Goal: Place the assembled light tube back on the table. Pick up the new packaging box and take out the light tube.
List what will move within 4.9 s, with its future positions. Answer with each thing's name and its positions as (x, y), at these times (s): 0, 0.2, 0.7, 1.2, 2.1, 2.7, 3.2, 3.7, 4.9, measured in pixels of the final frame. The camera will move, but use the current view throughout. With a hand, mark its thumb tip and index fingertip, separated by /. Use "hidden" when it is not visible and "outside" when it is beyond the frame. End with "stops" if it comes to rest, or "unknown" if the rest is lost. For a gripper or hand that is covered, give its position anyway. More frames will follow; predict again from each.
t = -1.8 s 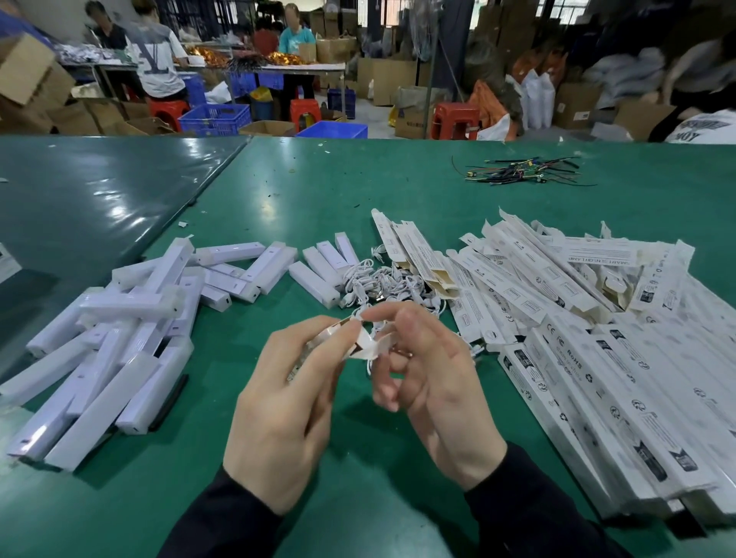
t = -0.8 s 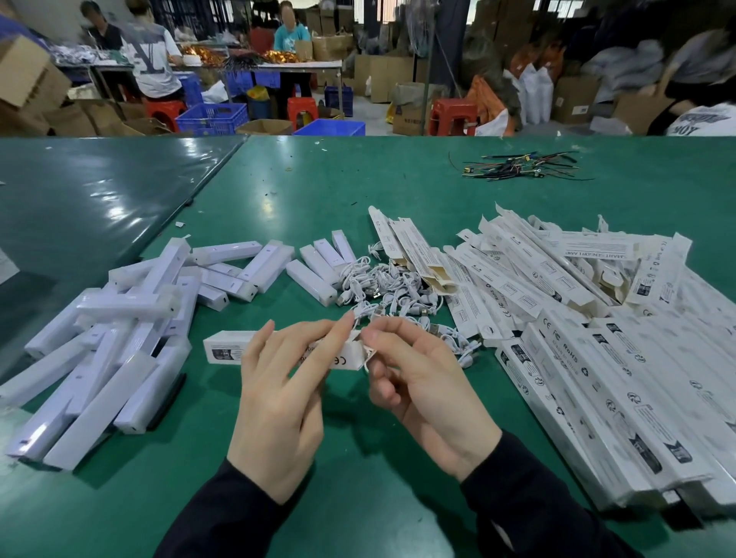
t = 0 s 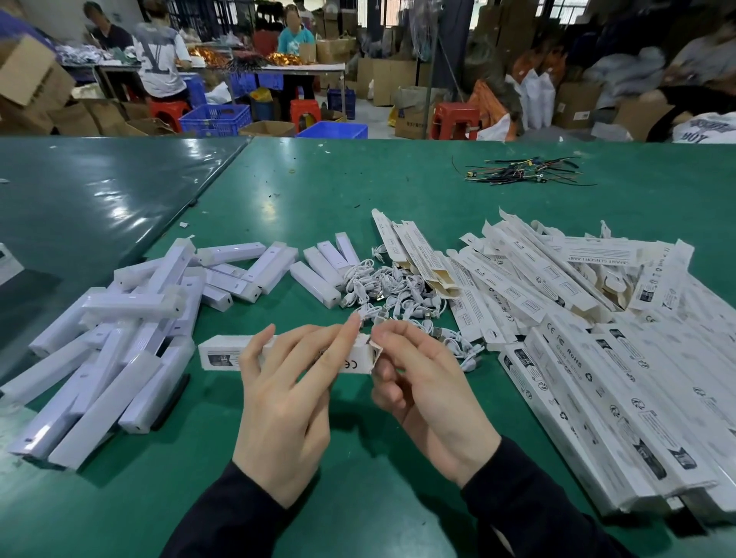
white printed packaging box: (287, 353) (286, 354) (290, 358) (297, 360) (266, 391) (233, 418) (266, 399) hidden hidden
left hand: (316, 374)/(353, 313) (318, 371)/(355, 314) (319, 377)/(361, 319) (330, 366)/(344, 303) (301, 422)/(340, 355) (311, 387)/(313, 371) (319, 433)/(345, 307) unknown
right hand: (367, 331)/(376, 340) (367, 334)/(374, 341) (363, 338)/(382, 348) (371, 335)/(362, 335) (348, 378)/(356, 380) (308, 395)/(309, 349) (323, 420)/(326, 394) unknown

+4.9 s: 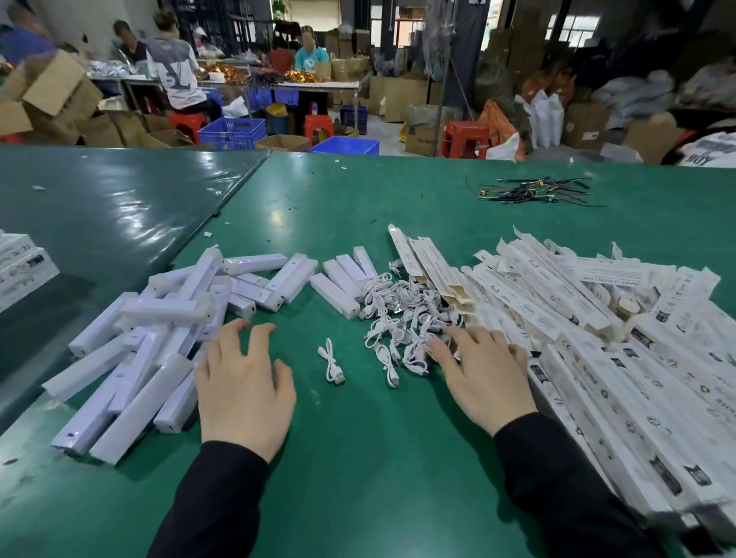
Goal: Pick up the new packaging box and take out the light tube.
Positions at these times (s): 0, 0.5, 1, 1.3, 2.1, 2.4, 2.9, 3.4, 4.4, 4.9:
white printed packaging box: (471, 312) (461, 291) (464, 294) (454, 261) (332, 362) (323, 378) (325, 389) (329, 396) (377, 433) (374, 440)
left hand: (272, 368)/(266, 337) (295, 373)/(291, 345) (320, 374)/(326, 353) (324, 367)/(334, 353) (339, 353)/(335, 343) (313, 334)/(339, 329) (283, 321)/(330, 307) (300, 331)/(333, 323) (394, 401)/(354, 301) (391, 406)/(370, 308)
right hand: (435, 337)/(439, 331) (467, 338)/(484, 318) (475, 328)/(478, 309) (498, 303)/(494, 280) (328, 406)/(318, 409) (327, 416)/(312, 422) (324, 404)/(296, 434) (323, 409)/(296, 447) (387, 361)/(384, 333) (373, 365)/(393, 326)

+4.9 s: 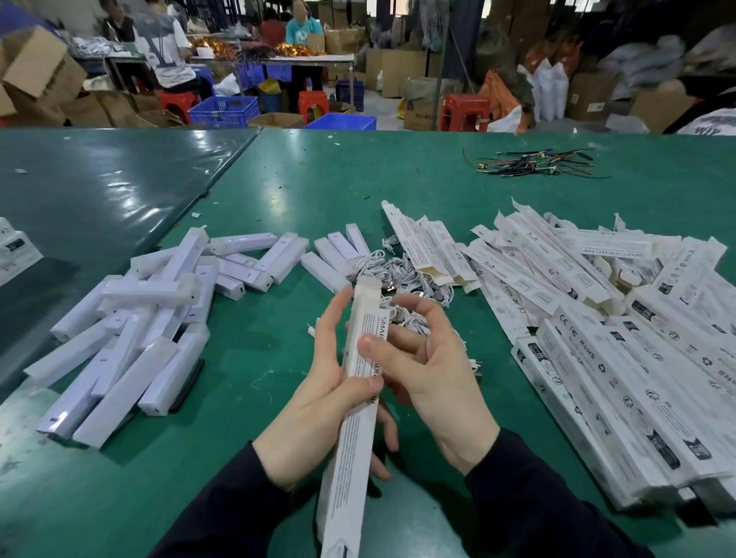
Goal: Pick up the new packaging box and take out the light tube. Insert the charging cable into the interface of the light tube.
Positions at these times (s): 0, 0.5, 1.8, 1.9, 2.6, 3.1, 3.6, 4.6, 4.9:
white printed packaging box: (355, 420) (353, 433) (354, 449) (352, 449) (349, 447) (344, 447) (341, 447) (214, 317) (261, 326)
left hand: (379, 385)/(357, 284) (391, 384)/(383, 311) (385, 372)/(389, 351) (386, 370)/(388, 359) (381, 369)/(369, 306) (379, 372)/(376, 319) (381, 365)/(377, 315) (253, 302)/(242, 299) (250, 293)/(260, 286)
right hand: (361, 343)/(383, 302) (355, 353)/(366, 321) (380, 333)/(382, 340) (385, 315)/(367, 335) (377, 327)/(358, 333) (374, 331)/(354, 331) (373, 334)/(354, 336) (316, 297)/(327, 320) (313, 293)/(322, 284)

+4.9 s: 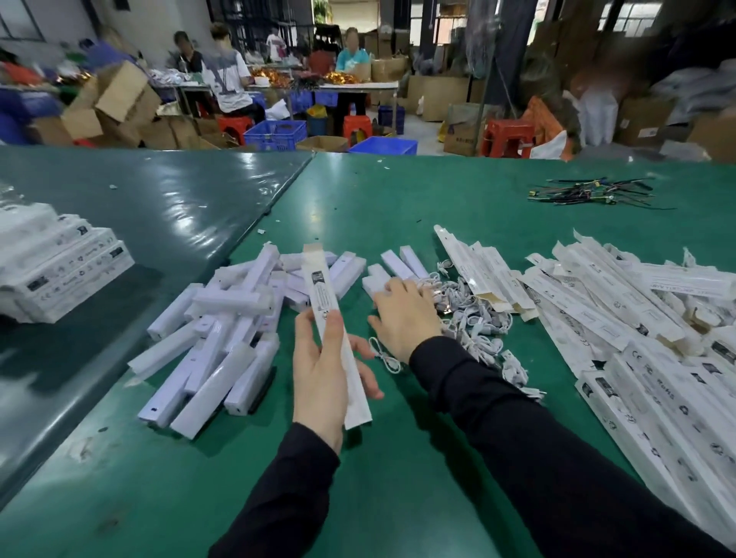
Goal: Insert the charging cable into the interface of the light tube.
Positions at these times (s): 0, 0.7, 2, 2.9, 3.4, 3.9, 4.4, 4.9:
white printed packaging box: (337, 339) (362, 365) (422, 411) (416, 410) (428, 409) (434, 409) (376, 383) (406, 373)
short white light tube: (383, 280) (401, 300) (544, 294) (546, 357) (520, 326) (500, 336) hidden hidden
coiled white charging cable: hidden hidden hidden hidden hidden hidden (431, 367) (445, 392)
left hand: (330, 309)/(337, 303) (366, 328)/(379, 340) (437, 367)/(463, 391) (439, 388)/(451, 370) (444, 384)/(458, 361) (457, 381)/(461, 369) (415, 363)/(395, 353) (446, 398)/(434, 346)
right hand: (373, 311)/(380, 303) (409, 313)/(414, 300) (580, 288)/(561, 261) (522, 358)/(523, 350) (508, 325)/(532, 298) (484, 324)/(469, 355) (438, 370)/(442, 382) (439, 357)/(410, 392)

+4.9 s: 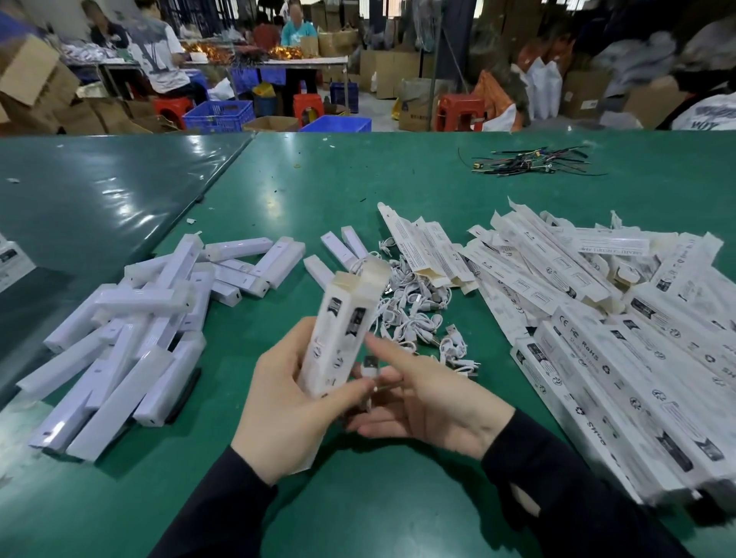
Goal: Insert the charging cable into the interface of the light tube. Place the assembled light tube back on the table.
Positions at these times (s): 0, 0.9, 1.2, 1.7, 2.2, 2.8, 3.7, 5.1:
white printed packaging box: (328, 362) (346, 425) (348, 415) (347, 410) (338, 409) (374, 431) (371, 443) hidden
coiled white charging cable: (369, 377) (412, 320) (406, 322) (402, 314) hidden hidden hidden hidden
left hand: (372, 383)/(356, 331) (396, 422)/(378, 406) (390, 414)/(375, 397) (391, 409)/(381, 384) (382, 395)/(383, 367) (396, 418)/(375, 335) (398, 412)/(362, 319) (240, 341)/(227, 316)
right hand: (359, 342)/(336, 381) (412, 304)/(411, 306) (406, 304)/(403, 311) (411, 303)/(402, 313) (383, 326)/(372, 346) (381, 333)/(384, 330) (387, 330)/(368, 340) (479, 310)/(469, 277)

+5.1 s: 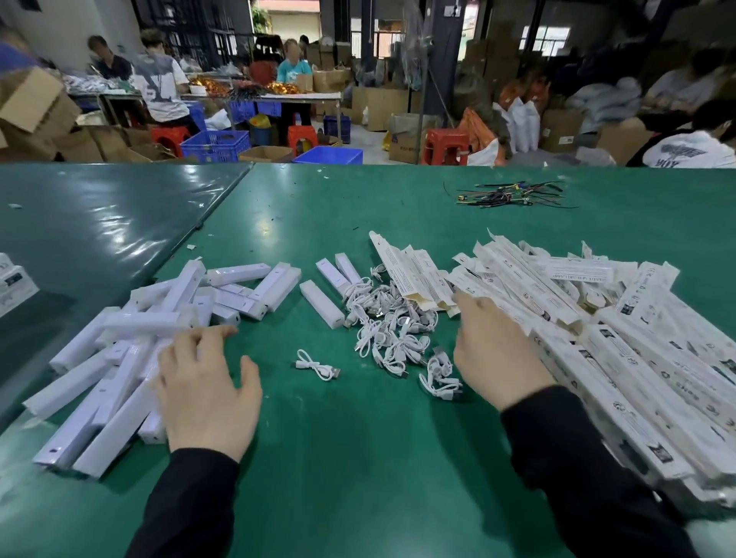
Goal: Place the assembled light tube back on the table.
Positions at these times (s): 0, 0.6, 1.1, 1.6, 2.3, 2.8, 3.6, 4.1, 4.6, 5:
white printed packaging box: (406, 273) (387, 271) (287, 372) (318, 396) (356, 444) (358, 445) (354, 452) (360, 457) (363, 465) (360, 465)
left hand: (240, 363)/(228, 339) (265, 355)/(266, 336) (303, 342)/(311, 329) (307, 345)/(327, 339) (393, 419)/(372, 355) (379, 421)/(371, 342) (389, 436)/(375, 337) (392, 429)/(370, 368) (406, 451)/(381, 377) (406, 453)/(387, 374)
right hand: (461, 333)/(451, 303) (404, 284)/(410, 281) (348, 408)/(338, 388) (320, 450)/(309, 435) (372, 373)/(388, 329) (387, 374)/(391, 322) (369, 388)/(382, 343) (361, 404)/(379, 355) (383, 373)/(373, 362) (388, 364)/(375, 360)

